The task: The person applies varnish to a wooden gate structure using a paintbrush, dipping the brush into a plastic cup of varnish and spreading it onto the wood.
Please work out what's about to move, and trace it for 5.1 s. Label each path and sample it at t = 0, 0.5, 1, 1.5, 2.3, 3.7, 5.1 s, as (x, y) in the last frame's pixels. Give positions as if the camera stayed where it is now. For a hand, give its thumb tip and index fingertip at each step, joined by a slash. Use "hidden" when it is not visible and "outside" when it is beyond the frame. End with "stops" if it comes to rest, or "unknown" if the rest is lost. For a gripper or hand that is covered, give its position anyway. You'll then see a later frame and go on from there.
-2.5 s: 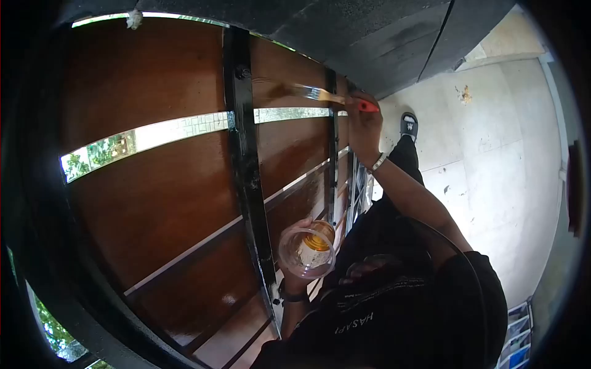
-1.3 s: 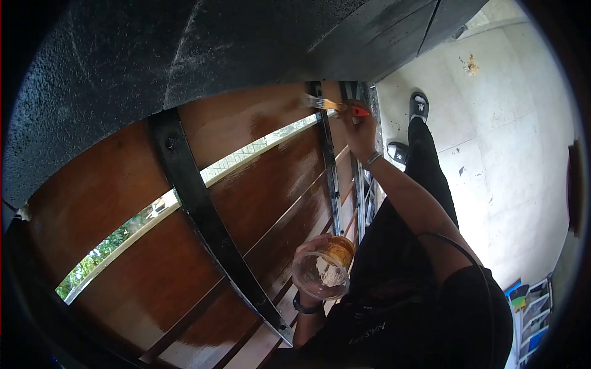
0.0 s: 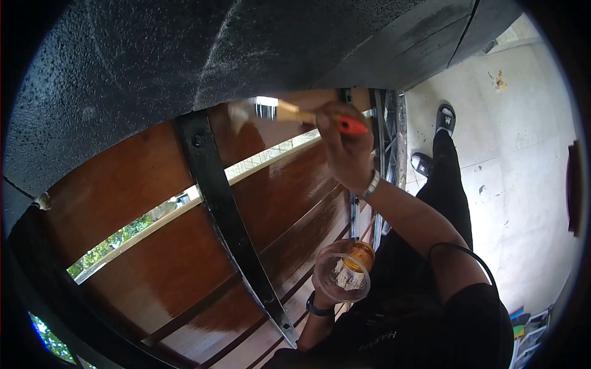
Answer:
wooden paintbrush with red tip: (291, 113) (329, 110) (310, 99) (306, 104) (264, 111) (285, 100) (335, 95)
clear plastic varnish cup: (344, 269) (343, 271) (358, 276) (348, 287) (340, 288) (357, 292) (358, 290)
left hand: (364, 287)/(342, 247) (361, 290)/(339, 251) (375, 290)/(353, 253) (358, 292)/(345, 270) (348, 297)/(338, 271) (368, 299)/(358, 274) (372, 299)/(360, 271)
right hand: (319, 119)/(319, 109) (350, 116)/(349, 108) (323, 107)/(318, 100) (333, 110)/(327, 104) (304, 121)/(299, 108) (313, 110)/(309, 96) (343, 102)/(342, 97)

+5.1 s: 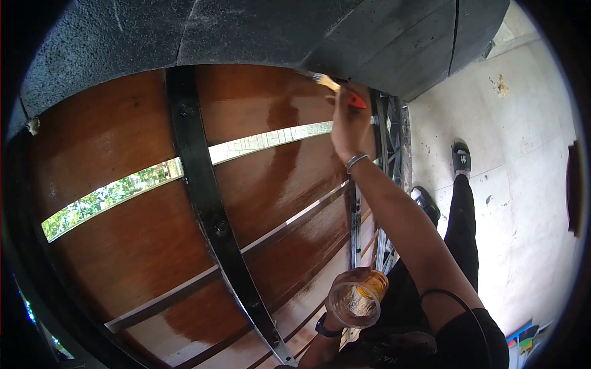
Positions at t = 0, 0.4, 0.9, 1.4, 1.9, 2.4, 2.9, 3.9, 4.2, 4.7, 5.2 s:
wooden paintbrush with red tip: (330, 84) (263, 83) (340, 101) (351, 109) (329, 112) (383, 256) outside outside outside outside outside
clear plastic varnish cup: (357, 299) (357, 299) (360, 300) (360, 300) (365, 299) (344, 284) (312, 318) (312, 323) (325, 323) (335, 323) (339, 315)
left hand: (373, 310)/(360, 276) (372, 309)/(360, 275) (372, 312)/(362, 276) (371, 308)/(360, 278) (368, 308)/(363, 276) (367, 300)/(329, 267) (340, 331)/(287, 305) (347, 347)/(294, 304) (359, 343)/(304, 306) (377, 336)/(317, 310) (377, 330)/(313, 301)
right hand: (338, 90)/(337, 87) (281, 96)/(282, 84) (346, 106)/(346, 102) (364, 114)/(363, 110) (351, 121)/(347, 112) (437, 265)/(434, 241) outside outside outside outside outside

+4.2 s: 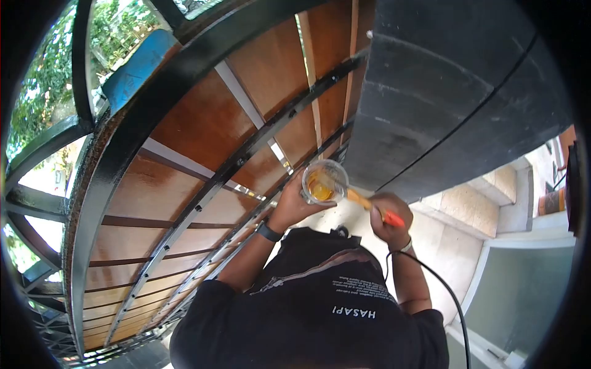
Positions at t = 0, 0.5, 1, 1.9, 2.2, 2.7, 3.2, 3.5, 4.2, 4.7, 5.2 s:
wooden paintbrush with red tip: (358, 199) (366, 205) (368, 195) (358, 171) (355, 181) (347, 154) (348, 145) (344, 145) (343, 143) (352, 133) (354, 145)
clear plastic varnish cup: (324, 184) (329, 187) (328, 186) (316, 167) (311, 176) (309, 190) (310, 193) (309, 194) (308, 192) (314, 188) (314, 187)
left hand: (332, 205)/(320, 170) (338, 208)/(329, 173) (336, 209)/(325, 171) (322, 184)/(319, 156) (321, 190)/(311, 168) (314, 197)/(311, 182) (316, 202)/(314, 188) (314, 212)/(311, 184) (312, 211)/(309, 182) (320, 205)/(315, 182) (321, 200)/(315, 182)
right hand: (370, 207)/(371, 202) (370, 216)/(379, 208) (383, 201)/(383, 195) (373, 178)/(367, 175) (365, 188)/(362, 184) (355, 165)/(354, 162) (356, 156)/(354, 153) (351, 154)/(349, 152) (345, 151)/(346, 150) (353, 141)/(355, 140) (354, 153)/(356, 153)

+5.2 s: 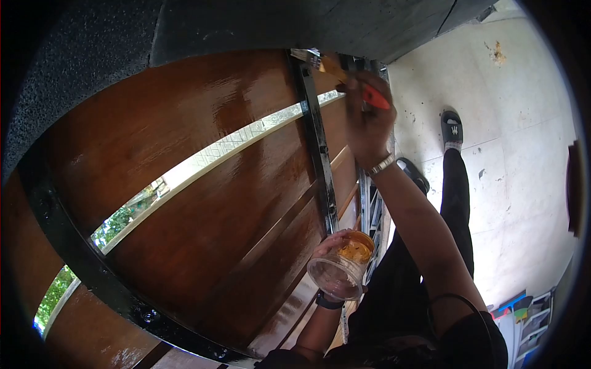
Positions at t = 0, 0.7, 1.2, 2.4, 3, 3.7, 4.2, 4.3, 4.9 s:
wooden paintbrush with red tip: (332, 67) (323, 66) (287, 91) (256, 122) (300, 104) (218, 119) (248, 105) (164, 157) (360, 170)
clear plastic varnish cup: (341, 267) (340, 271) (329, 277) (318, 309) (321, 328) (329, 354) outside outside outside
left hand: (368, 287)/(339, 243) (366, 293)/(336, 247) (339, 296)/(317, 263) (329, 314)/(305, 292) (352, 344)/(315, 303) (358, 362)/(321, 340) outside/(313, 363) outside/(320, 363) outside
right hand: (352, 81)/(356, 74) (323, 69)/(326, 61) (321, 106)/(320, 93) (279, 137)/(279, 123) (326, 108)/(327, 99) (241, 126)/(249, 102) (252, 98)/(262, 82) (169, 160)/(188, 123) (374, 162)/(371, 160)

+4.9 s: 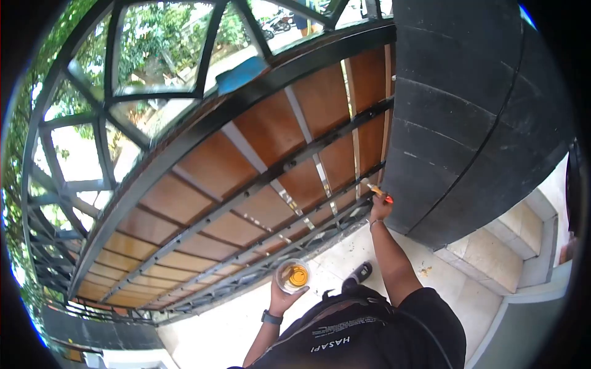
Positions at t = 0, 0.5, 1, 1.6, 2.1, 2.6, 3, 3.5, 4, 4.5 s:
wooden paintbrush with red tip: (378, 191) (324, 286) (297, 345) (287, 359) (298, 355) (311, 344) (315, 336) (323, 307) (316, 249) (337, 237)
clear plastic varnish cup: (293, 276) (285, 324) (283, 336) (286, 351) (286, 348) (287, 345) (284, 347) (293, 313) (289, 256) (312, 236)
left hand: (308, 289)/(287, 264) (300, 333)/(277, 314) (297, 344)/(272, 328) (299, 358)/(275, 343) unknown
right hand: (384, 191)/(380, 193) (342, 281)/(339, 276) (306, 345)/(305, 339) (293, 360)/(292, 355) (305, 357)/(304, 352) (325, 342)/(324, 338) (332, 332)/(331, 327) (340, 303)/(339, 299) (336, 241)/(332, 239) (350, 240)/(348, 239)

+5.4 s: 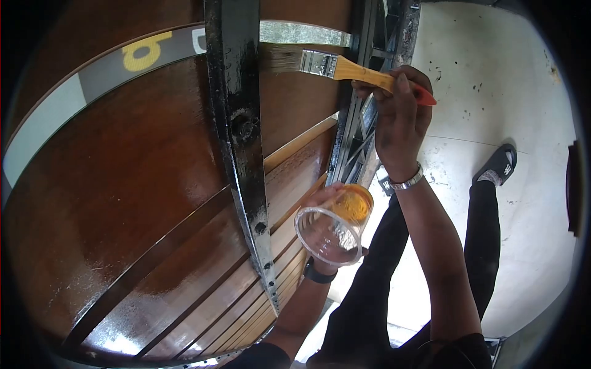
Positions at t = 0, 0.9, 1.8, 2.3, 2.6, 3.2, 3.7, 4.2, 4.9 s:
wooden paintbrush with red tip: (348, 70) (370, 79) (387, 76) (343, 117) (386, 93) (386, 71) (349, 144) (369, 92) (357, 70)
clear plastic varnish cup: (333, 226) (329, 249) (324, 260) (298, 261) (316, 262) (316, 266) (302, 274) (302, 278) (286, 294)
left hand: (374, 257)/(326, 194) (369, 290)/(315, 220) (361, 297)/(313, 230) (335, 300)/(278, 230) (353, 294)/(301, 230) (351, 304)/(307, 235) (338, 311)/(283, 241) (336, 311)/(280, 248) (324, 335)/(268, 260)
right hand: (401, 80)/(393, 67) (398, 90)/(398, 85) (401, 88)/(403, 84) (382, 134)/(381, 125) (401, 105)/(402, 101) (396, 82)/(401, 79) (357, 154)/(362, 148) (393, 103)/(397, 96) (423, 89)/(412, 71)

